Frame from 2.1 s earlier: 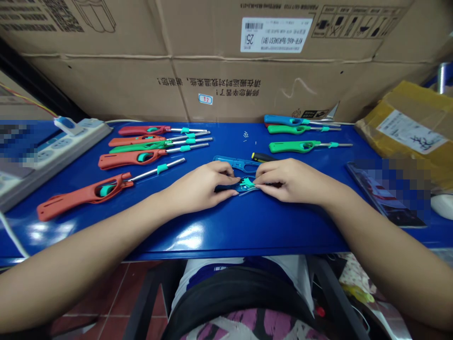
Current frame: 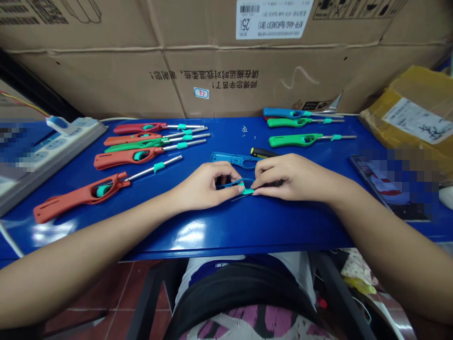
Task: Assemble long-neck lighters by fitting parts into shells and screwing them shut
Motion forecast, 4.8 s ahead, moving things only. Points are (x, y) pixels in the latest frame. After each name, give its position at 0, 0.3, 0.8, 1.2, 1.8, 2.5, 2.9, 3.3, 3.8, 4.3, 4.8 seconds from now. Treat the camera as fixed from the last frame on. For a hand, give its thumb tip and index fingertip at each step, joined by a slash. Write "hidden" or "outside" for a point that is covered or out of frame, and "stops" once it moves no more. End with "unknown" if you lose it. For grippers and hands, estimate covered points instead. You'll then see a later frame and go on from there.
left hand: (244, 189)/(242, 188) (243, 182)/(238, 183) (241, 180)/(234, 181) (241, 182)/(235, 182) (242, 180)/(235, 181) (240, 176)/(236, 178) (241, 176)/(237, 177) (239, 176)/(238, 177) (240, 178)/(243, 178) (237, 184)/(246, 173) (237, 185)/(245, 174)
right hand: (255, 192)/(254, 194) (257, 189)/(254, 186) (258, 186)/(258, 190) (253, 186)/(252, 187) (253, 185)/(250, 191) (254, 182)/(251, 178) (255, 179)/(251, 178) (254, 184)/(255, 182) (250, 181)/(249, 176) (253, 181)/(251, 177) (257, 179)/(254, 182)

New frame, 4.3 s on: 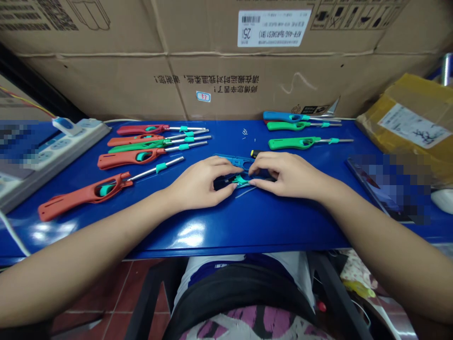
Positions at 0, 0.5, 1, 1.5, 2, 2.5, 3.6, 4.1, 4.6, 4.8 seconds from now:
left hand: (237, 185)/(246, 175) (237, 186)/(246, 175) (237, 186)/(248, 178) (236, 186)/(246, 182) (233, 183)/(244, 185) (234, 183)/(245, 183) (238, 183)/(250, 174) stops
right hand: (253, 182)/(251, 178) (257, 180)/(254, 183) (259, 179)/(256, 182) (259, 180)/(257, 178) (270, 176)/(263, 179) (267, 178)/(261, 182) (255, 179)/(252, 180) stops

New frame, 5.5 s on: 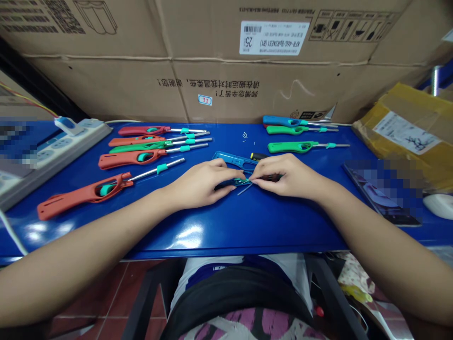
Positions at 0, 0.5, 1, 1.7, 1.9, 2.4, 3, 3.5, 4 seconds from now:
dark lighter fuel tank with valve: hidden hidden hidden hidden hidden hidden (225, 184) (214, 170) (217, 169)
left hand: (233, 188)/(244, 179) (233, 188)/(245, 183) (233, 188)/(245, 183) (233, 188)/(243, 181) (233, 188)/(243, 184) (233, 189)/(243, 184) (234, 189)/(242, 181) (224, 170)/(224, 165) (228, 170)/(221, 169)

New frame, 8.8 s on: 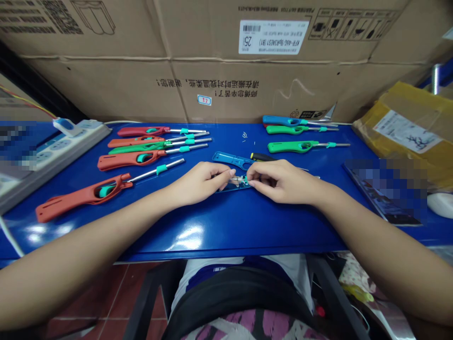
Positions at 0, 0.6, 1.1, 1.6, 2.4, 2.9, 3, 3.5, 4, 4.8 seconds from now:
left hand: (237, 172)/(221, 190) (237, 174)/(222, 190) (238, 175)/(223, 192) (238, 176)/(223, 193) (239, 176)/(225, 194) (240, 178)/(229, 196) (241, 180)/(233, 194) (239, 190)/(240, 185) (232, 189)/(234, 184) (228, 184)/(226, 183)
right hand: (252, 184)/(250, 185) (252, 184)/(251, 186) (252, 185)/(251, 187) (251, 185)/(251, 189) (249, 185)/(250, 188) (249, 184)/(247, 184) (249, 185)/(247, 185) (251, 185)/(247, 184) (253, 181)/(244, 177) (249, 192)/(232, 182)

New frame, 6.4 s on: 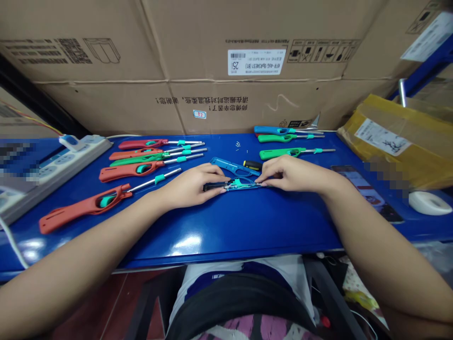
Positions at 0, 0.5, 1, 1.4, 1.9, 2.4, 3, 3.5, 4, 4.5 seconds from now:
right hand: (262, 184)/(255, 187) (260, 185)/(256, 188) (262, 186)/(258, 191) (262, 186)/(257, 188) (256, 188)/(261, 188) (252, 186)/(249, 186) (250, 190)/(250, 189) (248, 189)/(245, 187) (252, 188)/(249, 187) (255, 187)/(250, 184)

